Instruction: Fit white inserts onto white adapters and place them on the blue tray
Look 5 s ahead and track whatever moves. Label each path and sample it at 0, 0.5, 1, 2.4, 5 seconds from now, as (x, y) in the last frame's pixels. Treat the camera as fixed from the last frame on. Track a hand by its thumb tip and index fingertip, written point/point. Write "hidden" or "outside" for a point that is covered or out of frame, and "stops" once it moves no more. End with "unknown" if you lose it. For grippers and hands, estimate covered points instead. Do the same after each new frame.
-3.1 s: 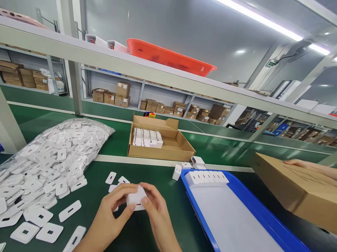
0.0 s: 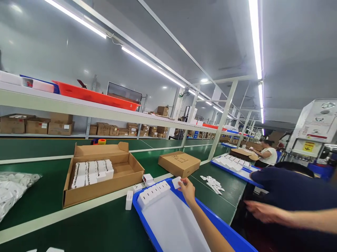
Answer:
white USB adapter: (177, 183) (168, 184) (164, 178) stops
white USB adapter: (129, 200) (129, 200) (129, 200) (85, 229) outside
right hand: (179, 177)/(179, 178) (168, 180)/(168, 182) (114, 206)/(110, 204) (84, 227)/(87, 226) unknown

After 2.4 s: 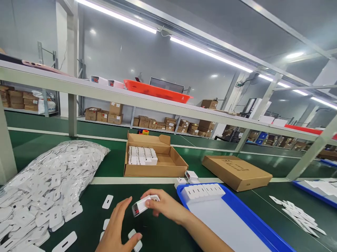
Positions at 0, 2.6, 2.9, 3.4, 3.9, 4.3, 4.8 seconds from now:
white USB adapter: (144, 204) (125, 222) (126, 219) (130, 214) (130, 212) (129, 209) (132, 209)
white slotted insert: hidden hidden hidden (128, 209) (129, 218) (131, 215) (132, 217)
left hand: (133, 225)/(132, 201) (121, 201)/(122, 213) (120, 199)/(126, 218) (127, 201)/(133, 209) (129, 209)/(133, 208) (128, 208)/(124, 194) (130, 209)/(128, 200)

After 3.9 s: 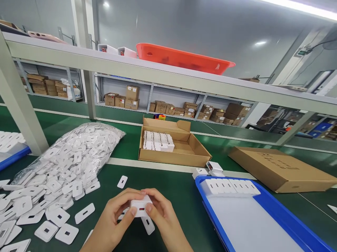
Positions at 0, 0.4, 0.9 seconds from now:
left hand: (141, 202)/(145, 199) (139, 199)/(137, 181) (142, 201)/(141, 188)
right hand: (145, 203)/(139, 194) (150, 199)/(143, 196) (150, 201)/(144, 200)

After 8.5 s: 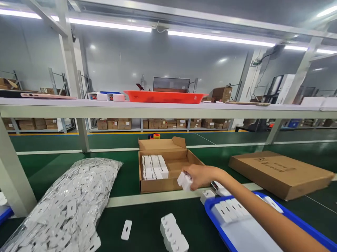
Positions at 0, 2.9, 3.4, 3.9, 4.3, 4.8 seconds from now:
bunch of white adapters: hidden (160, 169) (173, 164) outside (184, 242) (181, 235)
right hand: (191, 190)/(184, 178) (155, 165)/(156, 161) (170, 168)/(170, 163) outside/(185, 246) outside/(186, 241) outside

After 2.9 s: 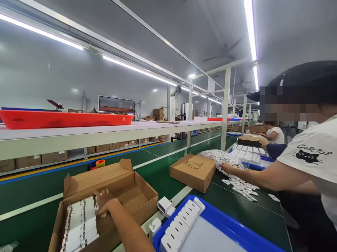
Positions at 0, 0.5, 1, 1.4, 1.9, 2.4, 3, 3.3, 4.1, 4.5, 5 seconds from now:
bunch of white adapters: (98, 205) (108, 197) outside outside outside stops
right hand: (88, 205)/(92, 195) (103, 206)/(104, 196) outside outside unknown

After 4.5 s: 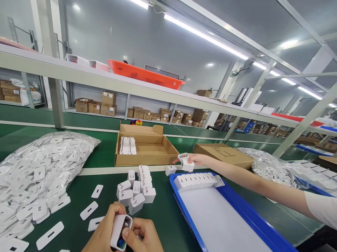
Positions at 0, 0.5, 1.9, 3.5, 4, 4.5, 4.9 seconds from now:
white USB adapter: (121, 232) (126, 229) (112, 224) (142, 205) (173, 175) (170, 173) (170, 171)
white slotted insert: hidden (141, 207) (118, 225) hidden hidden hidden hidden
left hand: (123, 234)/(123, 219) (133, 232)/(135, 220) (115, 214)/(118, 220) unknown
right hand: (123, 228)/(128, 237) (139, 199)/(140, 202) (119, 229)/(113, 218) (149, 208)/(148, 188) (171, 175)/(172, 172) (169, 175)/(171, 169) (168, 178)/(174, 165)

